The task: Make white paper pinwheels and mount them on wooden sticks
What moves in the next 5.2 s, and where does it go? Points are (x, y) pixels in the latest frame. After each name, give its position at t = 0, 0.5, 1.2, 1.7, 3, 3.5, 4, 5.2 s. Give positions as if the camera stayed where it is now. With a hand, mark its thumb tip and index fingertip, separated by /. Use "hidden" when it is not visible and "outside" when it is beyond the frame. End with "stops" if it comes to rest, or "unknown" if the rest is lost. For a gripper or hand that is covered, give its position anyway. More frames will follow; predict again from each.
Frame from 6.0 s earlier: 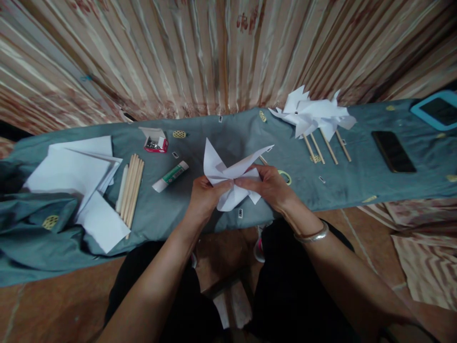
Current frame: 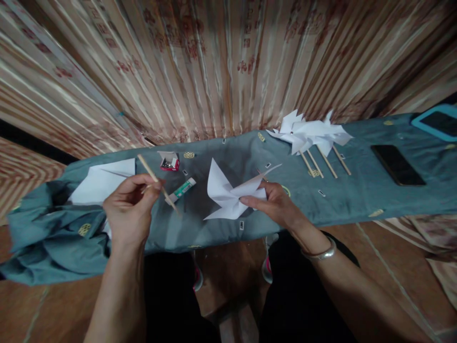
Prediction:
white paper pinwheel: (236, 196) (252, 211) (255, 211) (256, 212) (250, 200) (237, 211) (233, 226) (233, 229)
wooden stick: (159, 184) (225, 210) (248, 198) (249, 199) (231, 247) (233, 270) (238, 281) (239, 279)
left hand: (167, 182)/(159, 181) (236, 203)/(235, 200) (238, 208)/(241, 213) (240, 211)/(244, 209) (250, 220)/(250, 217) (244, 236)/(241, 230) (241, 249)/(240, 249) (243, 248)/(242, 247)
right hand: (240, 202)/(238, 197) (260, 213)/(251, 212) (259, 209)/(255, 203) (257, 212)/(255, 206) (253, 200)/(251, 197) (240, 214)/(239, 207) (235, 225)/(239, 221) (236, 226)/(240, 214)

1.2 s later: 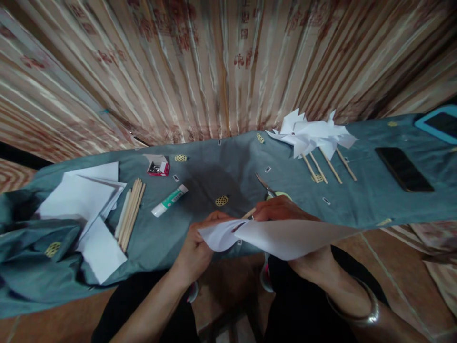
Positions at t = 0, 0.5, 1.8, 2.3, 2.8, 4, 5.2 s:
white paper pinwheel: (257, 233) (257, 234) (250, 217) (234, 229) (229, 243) (230, 245) (232, 240)
wooden stick: (248, 214) (248, 217) (227, 279) (229, 305) (236, 316) (237, 309) (238, 300)
left hand: (235, 230)/(240, 232) (238, 233)/(243, 228) (250, 244)/(250, 237) (243, 264)/(240, 251) (239, 276)/(238, 271) (242, 272)/(240, 267) (241, 287)/(245, 280)
right hand: (262, 234)/(257, 225) (260, 236)/(257, 227) (254, 219)/(250, 212) (238, 234)/(236, 222) (232, 242)/(236, 236) (233, 241)/(237, 226) (235, 240)/(240, 225)

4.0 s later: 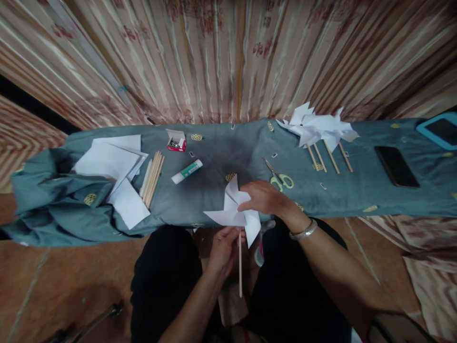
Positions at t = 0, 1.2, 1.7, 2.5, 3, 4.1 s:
wooden stick: (240, 253) (241, 248) (242, 247) (243, 246) (230, 246) (242, 248)
left hand: (246, 227)/(244, 227) (245, 237)/(246, 238) (245, 235)/(247, 238) (246, 234)/(249, 243) (236, 233)/(239, 238) (246, 236)/(248, 240)

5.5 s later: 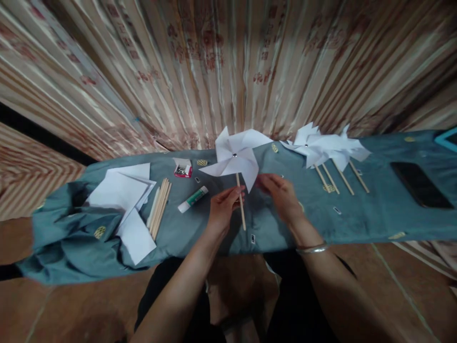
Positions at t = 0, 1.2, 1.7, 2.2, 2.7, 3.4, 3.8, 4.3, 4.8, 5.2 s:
white paper pinwheel: (235, 155) (237, 152) (241, 155) (245, 157) (245, 157) (247, 159) (248, 160) (246, 160) (244, 157) (241, 156)
wooden stick: (240, 195) (239, 188) (242, 192) (244, 193) (245, 202) (246, 203) (246, 204) (244, 201) (243, 198) (242, 195)
left hand: (245, 188)/(245, 188) (245, 195)/(240, 189) (247, 199)/(244, 192) (249, 200)/(247, 194) (249, 200)/(246, 194) (250, 202)/(247, 195) (250, 203)/(247, 197) (248, 202)/(245, 196) (247, 200)/(244, 193) (246, 199)/(243, 192)
right hand: (261, 176)/(258, 179) (234, 211)/(238, 218) (262, 178)/(260, 182) (260, 178)/(260, 175) (253, 181)/(255, 179) (292, 158)/(291, 159) (281, 161)/(279, 159) (276, 163)/(275, 166) (273, 165)/(272, 170) (268, 168)/(267, 172)

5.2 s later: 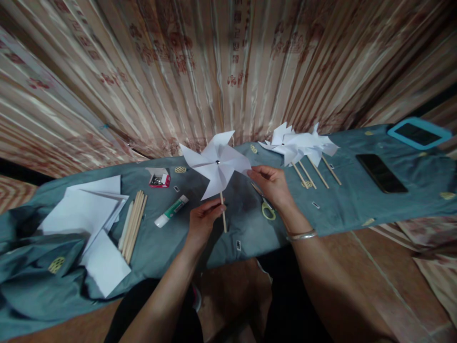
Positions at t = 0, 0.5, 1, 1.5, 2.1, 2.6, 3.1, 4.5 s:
right hand: (245, 172)/(246, 175) (242, 175)/(243, 178) (241, 177)/(241, 181) (236, 183)/(243, 191) (228, 191)/(239, 200) (222, 197)/(226, 203) (235, 182)/(240, 196) (241, 174)/(243, 181)

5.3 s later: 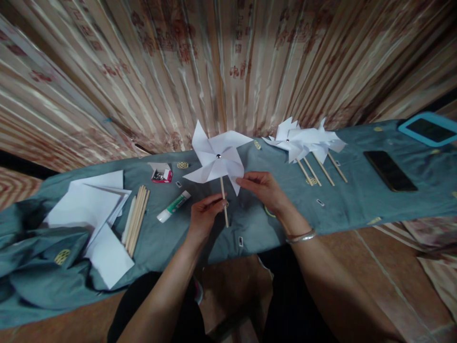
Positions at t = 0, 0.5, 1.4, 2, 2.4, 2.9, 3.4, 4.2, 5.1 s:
white paper pinwheel: (218, 156) (219, 156) (220, 156) (231, 161) (228, 159) (221, 158) (218, 156) stops
wooden stick: (224, 194) (224, 194) (225, 209) (229, 211) (228, 202) (224, 196) (223, 194) (222, 193) (224, 198)
right hand: (235, 180)/(242, 190) (230, 185)/(235, 194) (224, 188)/(229, 200) (261, 155)/(260, 158) (257, 159)/(257, 161) (248, 163)/(251, 166) (244, 167)/(246, 169) (234, 176)/(238, 180) (223, 187)/(226, 191)

